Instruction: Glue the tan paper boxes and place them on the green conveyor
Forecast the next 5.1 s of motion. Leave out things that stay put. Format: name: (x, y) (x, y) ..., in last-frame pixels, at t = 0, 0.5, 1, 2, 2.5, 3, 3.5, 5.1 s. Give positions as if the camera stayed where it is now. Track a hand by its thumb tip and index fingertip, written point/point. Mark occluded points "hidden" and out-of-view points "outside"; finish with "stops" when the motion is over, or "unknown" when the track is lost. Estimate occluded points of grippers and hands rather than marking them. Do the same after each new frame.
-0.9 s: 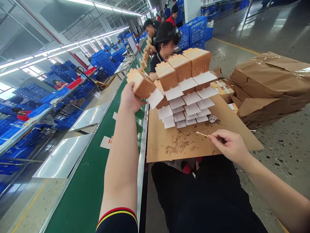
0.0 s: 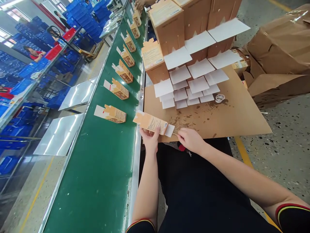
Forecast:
cotton glue swab: (175, 135) (192, 136) (195, 133) (219, 115) (224, 97) (202, 116) (177, 139) (218, 126)
tan paper box: (152, 123) (162, 126) (104, 140) (112, 90) stops
tan paper box: (155, 62) (155, 62) (155, 62) (154, 63) (133, 109) (156, 122) (157, 124) (118, 89)
left hand: (159, 127)/(146, 123) (172, 131)/(159, 125) (119, 135)/(105, 139) (151, 62)/(152, 62) (141, 116)/(137, 105) (164, 128)/(153, 124) (167, 131)/(153, 126) unknown
right hand: (177, 134)/(181, 141) (195, 136)/(202, 145) (199, 133)/(204, 141) (225, 116)/(228, 123) (226, 95)/(232, 99) (206, 116)/(209, 123) (179, 138)/(185, 145) (224, 129)/(228, 136)

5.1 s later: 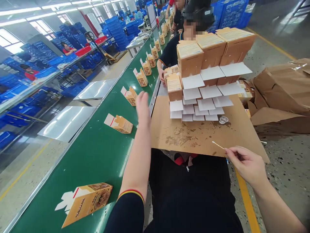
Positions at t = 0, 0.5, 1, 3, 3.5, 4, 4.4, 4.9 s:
cotton glue swab: (219, 146) (218, 145) (184, 143) (207, 143) (208, 147) (208, 151) (186, 144) (197, 153)
tan paper box: (174, 84) (162, 84) (162, 126) (138, 106) stops
tan paper box: hidden hidden (175, 97) (175, 97) (175, 96) (164, 116) (169, 125) (175, 133)
right hand: (224, 149)/(227, 158) (224, 149)/(228, 158) (187, 144)/(192, 153) (210, 144)/(214, 151) (212, 148)/(215, 157) (212, 152)/(214, 162) (187, 145)/(190, 153) (202, 155)/(207, 165)

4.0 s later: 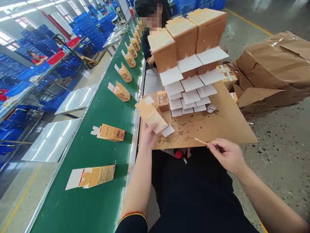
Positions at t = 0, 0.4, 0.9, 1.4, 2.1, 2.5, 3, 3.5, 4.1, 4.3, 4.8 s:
cotton glue swab: (201, 142) (180, 138) (192, 145) (195, 141) (205, 131) (220, 132) (229, 125) (215, 107) (201, 128) (180, 141) (180, 146)
tan paper box: (152, 115) (159, 124) (167, 130) (138, 146) (123, 103) stops
tan paper box: hidden hidden (148, 99) (148, 99) (148, 99) (148, 99) (141, 108) (145, 117) (151, 127) (156, 126) (162, 131)
left hand: (156, 119)/(151, 113) (164, 129)/(157, 125) (173, 139)/(162, 130) (152, 146)/(139, 142) (114, 167)/(95, 172) (148, 111)/(138, 97) (143, 118)/(146, 108) (141, 116)/(140, 114) (154, 132)/(152, 127) (161, 131)/(153, 128) (171, 140)/(155, 132)
right hand: (205, 142)/(208, 151) (181, 139)/(185, 146) (196, 146)/(203, 155) (199, 142)/(205, 150) (208, 131)/(213, 139) (223, 135)/(229, 144) (233, 127)/(237, 134) (219, 107)/(226, 111) (206, 130)/(209, 137) (184, 142)/(189, 150) (184, 148)/(189, 156)

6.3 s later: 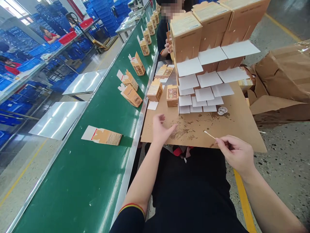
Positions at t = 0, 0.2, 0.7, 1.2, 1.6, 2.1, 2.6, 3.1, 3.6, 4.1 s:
cotton glue swab: (210, 135) (217, 136) (232, 116) (230, 115) (228, 114) (181, 142) (191, 145) (195, 149) (202, 140) (204, 137)
tan paper box: (172, 95) (171, 96) (164, 120) (165, 122) (155, 126) (162, 125) (170, 128) (168, 128) (107, 130) (122, 98)
left hand: (175, 124)/(163, 115) (177, 113)/(174, 110) (151, 145)/(155, 139) (162, 118)/(159, 119) (155, 126)/(155, 119) (164, 128)/(154, 122) (176, 137)/(160, 129) (172, 134)/(158, 128) (119, 130)/(98, 134) (150, 88)/(147, 89)
right hand: (216, 138)/(218, 148) (223, 139)/(225, 150) (234, 116)/(244, 128) unknown

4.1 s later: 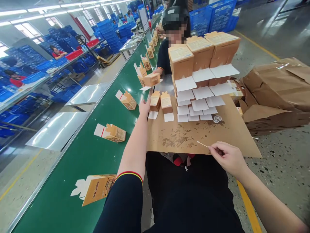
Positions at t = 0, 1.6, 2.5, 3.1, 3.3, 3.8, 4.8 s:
cotton glue swab: (203, 145) (179, 143) (191, 152) (199, 145) (211, 148) (220, 154) (177, 142)
tan paper box: (155, 101) (163, 127) (168, 134) (102, 159) stops
tan paper box: hidden hidden hidden (168, 69) (168, 69) (149, 106) (159, 129)
left hand: (151, 99)/(147, 100) (169, 135)/(157, 128) (178, 145)/(165, 136) (108, 172)/(78, 182) (106, 166)/(93, 170) (146, 99)/(140, 97) (166, 136)/(154, 128)
right hand: (208, 146)/(214, 156) (180, 144)/(184, 152) (196, 154)/(202, 164) (204, 146)/(209, 155) (214, 151)/(217, 158) (226, 158)/(227, 165) (179, 143)/(183, 150)

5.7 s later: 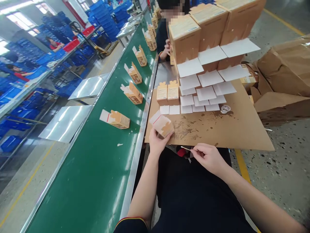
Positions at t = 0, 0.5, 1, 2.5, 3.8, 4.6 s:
cotton glue swab: (186, 149) (195, 140) hidden (226, 109) (186, 144) (194, 143)
tan paper box: (163, 125) (106, 144) (128, 98) stops
tan paper box: hidden (154, 70) (154, 70) (154, 70) (169, 125) (109, 134)
left hand: (169, 133)/(158, 126) (121, 144)/(107, 145) (116, 145)/(96, 148) (139, 126)/(137, 123) (177, 134)/(161, 126) (122, 134)/(103, 137)
right hand: (191, 149)/(198, 159) (199, 141)/(204, 149) unknown

